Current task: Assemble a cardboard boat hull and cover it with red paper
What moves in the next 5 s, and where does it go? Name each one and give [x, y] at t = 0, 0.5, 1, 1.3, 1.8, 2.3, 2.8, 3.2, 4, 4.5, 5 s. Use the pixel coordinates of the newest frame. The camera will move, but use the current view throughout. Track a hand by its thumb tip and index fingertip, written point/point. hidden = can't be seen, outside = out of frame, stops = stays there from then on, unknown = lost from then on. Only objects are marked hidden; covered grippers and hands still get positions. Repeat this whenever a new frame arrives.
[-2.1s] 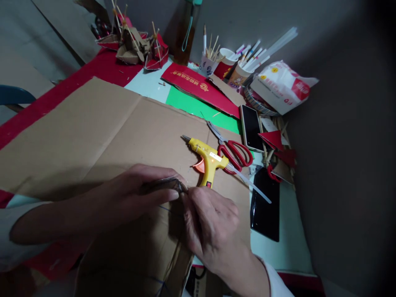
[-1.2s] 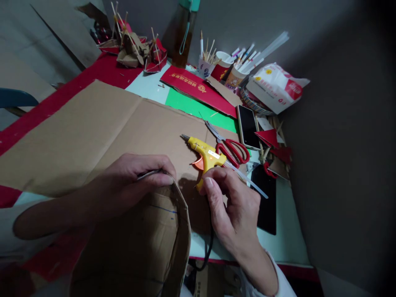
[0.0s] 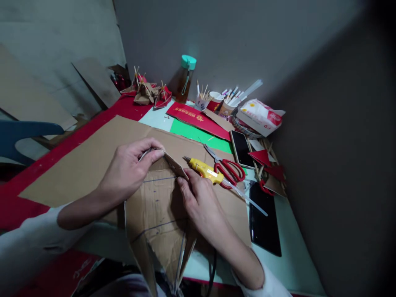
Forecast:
cardboard boat hull: [158, 210] [160, 212] [162, 213] [162, 212] [161, 214] [162, 214] [162, 219] [164, 196] [163, 182] [162, 189] [166, 204]
left hand: [163, 150]/[164, 157] [165, 157]/[164, 165] [165, 163]/[163, 168] [165, 163]/[163, 167] [163, 170]/[165, 165] [164, 173]/[171, 162] [168, 174]/[171, 175] [162, 151]/[158, 150] [131, 116]/[143, 110] [168, 157]/[165, 149] [167, 168]/[164, 160]
right hand: [181, 179]/[174, 182] [182, 178]/[178, 180] [181, 179]/[177, 184] [181, 177]/[177, 181] [178, 179]/[175, 187] [179, 180]/[176, 187] [181, 186]/[173, 188] [187, 167]/[186, 169] [188, 177]/[183, 170] [186, 168]/[188, 160] [191, 171]/[187, 172]

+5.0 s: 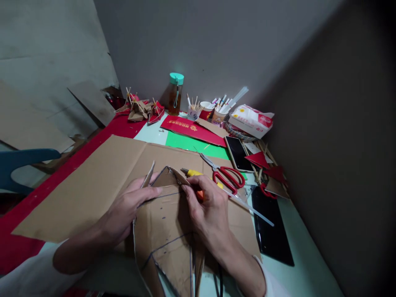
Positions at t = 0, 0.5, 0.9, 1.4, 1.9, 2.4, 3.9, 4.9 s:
cardboard boat hull: [166, 224] [166, 229] [164, 230] [163, 235] [163, 231] [138, 234] [168, 217] [166, 210]
left hand: [163, 187]/[161, 177] [168, 190]/[171, 180] [169, 185]/[171, 181] [172, 192]/[175, 188] [173, 185]/[171, 174] [180, 181]/[173, 176] [179, 172]/[174, 172] [160, 173]/[162, 163]
right hand: [188, 186]/[185, 188] [186, 188]/[180, 196] [184, 189]/[181, 190] [186, 191]/[180, 198] [195, 175]/[197, 175] [200, 177]/[197, 174] [208, 177]/[209, 195] [191, 190]/[183, 185]

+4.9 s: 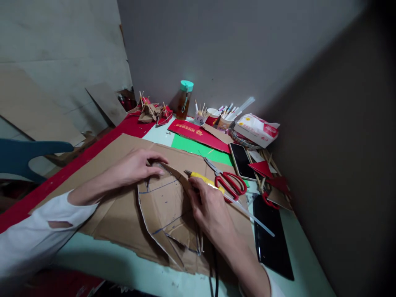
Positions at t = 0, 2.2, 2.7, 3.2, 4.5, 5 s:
cardboard boat hull: [168, 208] [167, 193] [163, 200] [168, 199] [165, 208] [168, 207]
left hand: [165, 172]/[168, 163] [168, 159]/[166, 164] [166, 157]/[165, 159] [164, 157]/[162, 160] unknown
right hand: [194, 190]/[186, 186] [196, 193]/[203, 170] [193, 197]/[196, 173] [193, 194]/[197, 171] [187, 197]/[185, 181] [155, 170]/[158, 159]

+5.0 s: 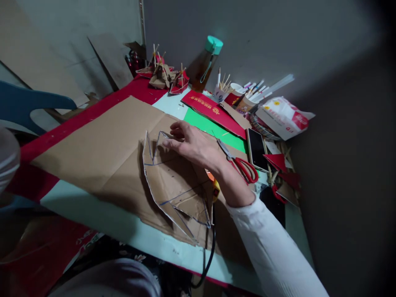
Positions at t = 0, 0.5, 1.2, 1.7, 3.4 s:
cardboard boat hull: [175, 181] [172, 185] [179, 201] [177, 202] [166, 105]
right hand: [165, 141]/[169, 130] [188, 142]/[184, 148] [207, 163]/[202, 167] [206, 163]/[201, 166] [224, 156]/[222, 164]

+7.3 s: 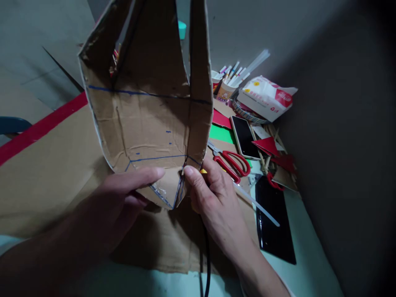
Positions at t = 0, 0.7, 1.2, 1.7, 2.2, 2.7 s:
cardboard boat hull: [148, 116] [152, 116] [160, 116] [175, 141] [167, 180] [154, 184]
left hand: [149, 192]/[157, 174] [162, 194]/[161, 177] [180, 169]/[179, 148] [131, 123]/[141, 103] [185, 170]/[193, 123] [173, 126]/[185, 132]
right hand: [188, 165]/[182, 160] [188, 166]/[182, 169] [209, 157]/[216, 181] [245, 150]/[232, 158] [226, 166]/[220, 170] [256, 163]/[241, 170]

